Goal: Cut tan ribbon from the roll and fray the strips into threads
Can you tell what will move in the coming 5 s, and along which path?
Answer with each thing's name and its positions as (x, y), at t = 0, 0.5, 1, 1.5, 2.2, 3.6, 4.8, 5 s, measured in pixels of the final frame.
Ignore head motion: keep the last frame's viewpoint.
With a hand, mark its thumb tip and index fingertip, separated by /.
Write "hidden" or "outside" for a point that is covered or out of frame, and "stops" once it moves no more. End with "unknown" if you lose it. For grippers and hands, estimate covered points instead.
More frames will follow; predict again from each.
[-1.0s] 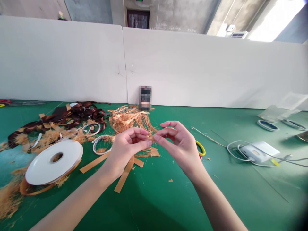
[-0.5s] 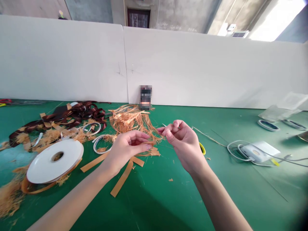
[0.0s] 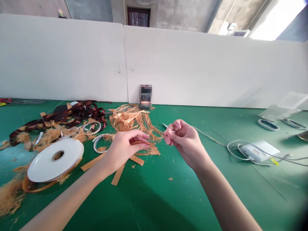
tan ribbon strip: (126, 158) (126, 148) (137, 149) (136, 147) (125, 151) (134, 138) (130, 150) (131, 155)
left hand: (149, 146)/(149, 139) (144, 146)/(145, 142) (148, 149)/(152, 145) (152, 150)/(152, 147) (136, 151)/(138, 153) (143, 134)/(146, 132) (141, 136)/(141, 135) (145, 140)/(145, 137)
right hand: (166, 130)/(180, 130) (171, 137)/(183, 136) (157, 150)/(157, 163) (166, 137)/(172, 143) (169, 146)/(173, 156) (162, 118)/(160, 130) (150, 144)/(141, 150) (159, 141)/(156, 127)

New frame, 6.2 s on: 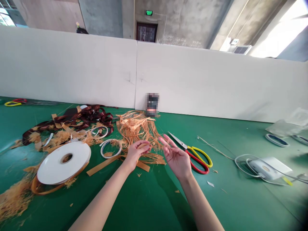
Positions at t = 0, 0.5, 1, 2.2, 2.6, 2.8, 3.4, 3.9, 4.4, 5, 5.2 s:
right hand: (170, 147)/(164, 137) (166, 142)/(164, 151) (163, 149)/(154, 151) (167, 141)/(155, 156) (162, 151)/(163, 136) (158, 149)/(160, 150) (169, 142)/(157, 147) (169, 150)/(166, 134) (174, 139)/(172, 152) (175, 139)/(162, 148) (171, 145)/(166, 132)

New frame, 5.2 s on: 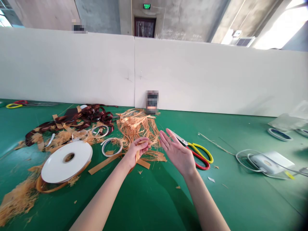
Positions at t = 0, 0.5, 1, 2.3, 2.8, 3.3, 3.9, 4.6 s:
left hand: (148, 143)/(148, 139) (147, 142)/(146, 138) (141, 139)/(139, 135) (143, 139)/(141, 136) (150, 144)/(148, 140) (144, 139)/(142, 136) (147, 142)/(145, 138) (144, 140)/(142, 137)
right hand: (171, 142)/(166, 130) (179, 135)/(176, 150) (175, 136)/(157, 151) (173, 137)/(153, 149) (161, 148)/(164, 137) (182, 135)/(180, 148) (176, 138)/(166, 133) (173, 137)/(174, 151)

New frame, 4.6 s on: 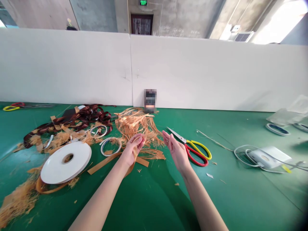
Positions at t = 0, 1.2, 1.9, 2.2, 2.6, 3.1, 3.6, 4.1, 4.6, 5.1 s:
tan ribbon strip: (135, 153) (133, 156) (132, 154) (130, 150) (128, 153) (130, 154) (130, 154) (129, 154) (124, 146) (127, 149)
left hand: (142, 139)/(140, 135) (143, 138)/(141, 136) (146, 138)/(143, 134) (143, 134)/(142, 130) (141, 138)/(142, 135) (144, 138)/(145, 135) (148, 140)/(148, 137) (146, 142)/(146, 139) (138, 134)/(137, 132) (144, 135)/(144, 134)
right hand: (171, 135)/(172, 149) (164, 142)/(166, 129) (194, 123)/(198, 136) (169, 141)/(169, 140) (199, 120)/(180, 127) (179, 132)/(162, 142) (162, 138)/(163, 141) (178, 127)/(186, 135) (173, 131)/(173, 142) (176, 123)/(161, 146)

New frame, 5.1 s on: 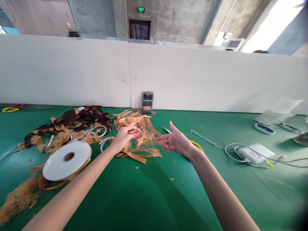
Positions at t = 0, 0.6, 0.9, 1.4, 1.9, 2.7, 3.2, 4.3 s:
tan ribbon strip: (126, 146) (123, 146) (121, 144) (128, 139) (132, 146) (129, 143) (132, 145) (126, 144)
left hand: (141, 133)/(141, 132) (141, 132)/(140, 130) (136, 130)/(135, 128) (135, 126)/(134, 126) (139, 132)/(140, 132) (129, 130)/(127, 128) (136, 129)/(132, 129) (129, 126)/(128, 129)
right hand: (171, 122)/(157, 143) (154, 134)/(158, 134) (173, 118)/(173, 130) (162, 137)/(156, 143) (162, 135)/(160, 118) (177, 119)/(177, 132) (153, 158)/(158, 164) (182, 119)/(180, 134)

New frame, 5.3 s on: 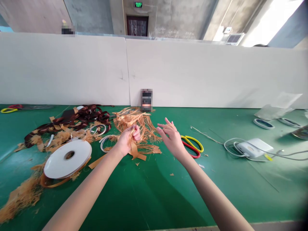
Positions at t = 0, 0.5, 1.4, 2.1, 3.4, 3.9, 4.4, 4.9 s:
tan ribbon strip: (133, 144) (126, 145) (132, 148) (132, 144) (147, 135) (132, 142) (128, 143) (128, 143)
left hand: (138, 125)/(136, 130) (130, 127)/(128, 130) (140, 127)/(138, 130) (136, 126)/(135, 129) (144, 125)/(146, 130) (135, 124)/(134, 126) (130, 125)/(133, 125) (127, 124)/(131, 123)
right hand: (157, 130)/(160, 140) (183, 119)/(182, 127) (146, 147)/(146, 155) (152, 138)/(153, 134) (149, 132)/(143, 141) (165, 124)/(163, 130) (174, 124)/(176, 129) (161, 129)/(160, 139)

